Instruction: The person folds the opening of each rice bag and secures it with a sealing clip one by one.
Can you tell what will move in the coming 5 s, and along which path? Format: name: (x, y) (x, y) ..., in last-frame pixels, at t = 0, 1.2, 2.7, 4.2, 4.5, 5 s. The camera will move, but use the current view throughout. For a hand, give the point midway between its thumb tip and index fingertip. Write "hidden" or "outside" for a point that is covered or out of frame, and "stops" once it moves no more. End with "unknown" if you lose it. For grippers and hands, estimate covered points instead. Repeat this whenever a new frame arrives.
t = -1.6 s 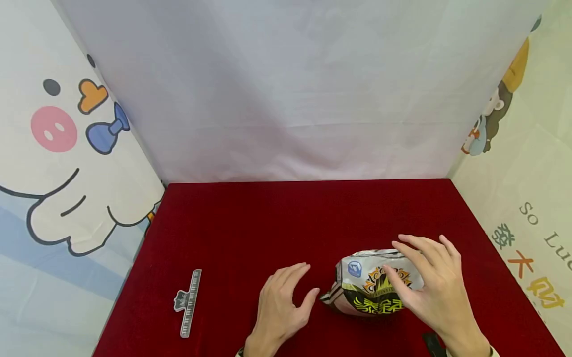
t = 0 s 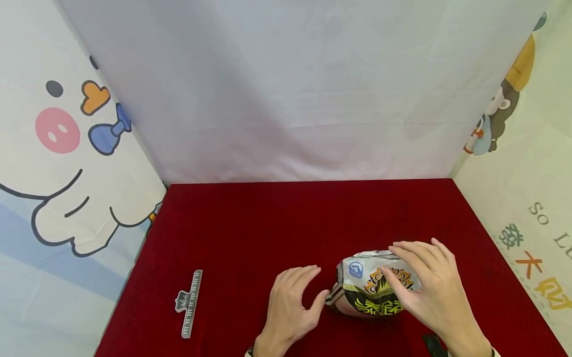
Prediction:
left hand: (318, 274) (323, 274) (335, 272) stops

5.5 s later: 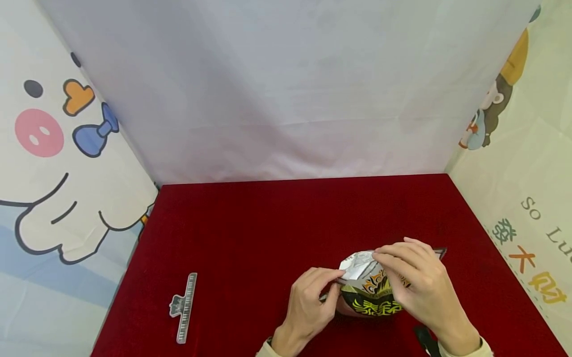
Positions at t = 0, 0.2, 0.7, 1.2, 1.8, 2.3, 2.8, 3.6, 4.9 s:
left hand: (334, 271) (335, 272) (342, 278) (341, 274) (341, 271) (349, 266) (356, 263) (355, 262) (348, 267)
right hand: (371, 255) (370, 256) (361, 259) (362, 260) stops

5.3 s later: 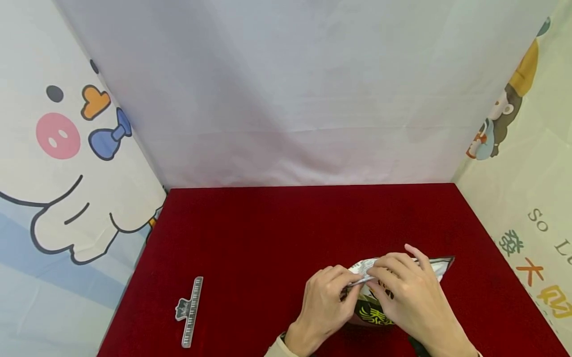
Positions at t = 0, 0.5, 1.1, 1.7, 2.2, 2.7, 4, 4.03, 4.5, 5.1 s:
printed rice snack bag: (370, 297) (368, 297) (368, 296) (374, 295) (376, 295) (377, 294) (385, 294) stops
left hand: (354, 275) (353, 276) (348, 277) (347, 278) (355, 275) (354, 275) (367, 268) (367, 268) (369, 267) (373, 265)
right hand: (362, 272) (362, 273) (362, 273) (372, 269) (367, 267) (375, 269) (378, 268) stops

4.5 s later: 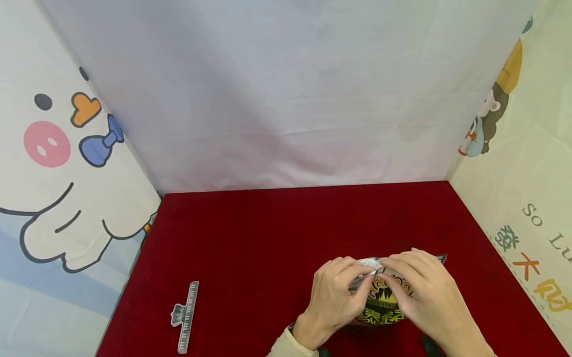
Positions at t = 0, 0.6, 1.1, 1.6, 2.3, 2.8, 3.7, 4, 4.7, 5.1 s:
printed rice snack bag: (381, 294) (382, 293) (381, 294) (377, 294) (374, 294) (370, 295) stops
left hand: (363, 267) (368, 265) (364, 266) (359, 267) (353, 273) (352, 274) (346, 277) (344, 278) (337, 281) (332, 282)
right hand: (373, 265) (375, 267) (373, 266) (367, 267) (368, 268) (361, 271) stops

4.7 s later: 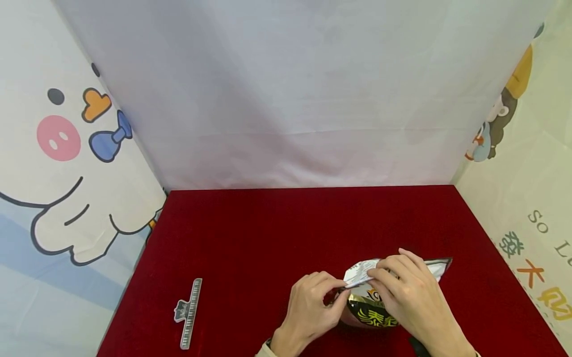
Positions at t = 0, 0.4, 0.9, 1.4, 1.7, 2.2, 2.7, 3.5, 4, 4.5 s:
left hand: (340, 282) (335, 283) (328, 283) (324, 282) (323, 282) (318, 279) (313, 276) (307, 275) (303, 273) (299, 274)

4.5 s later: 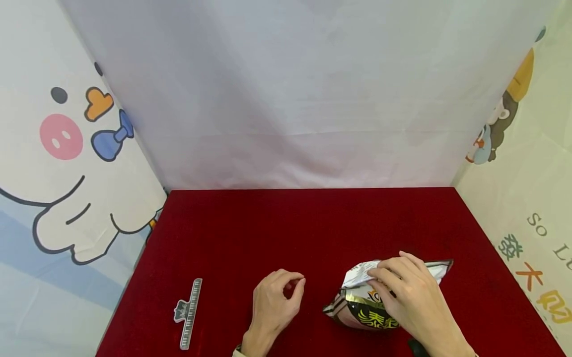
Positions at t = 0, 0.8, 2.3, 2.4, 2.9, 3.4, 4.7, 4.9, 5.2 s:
left hand: (300, 274) (292, 275) (275, 274) (274, 274) (269, 273) (262, 271) (251, 270) stops

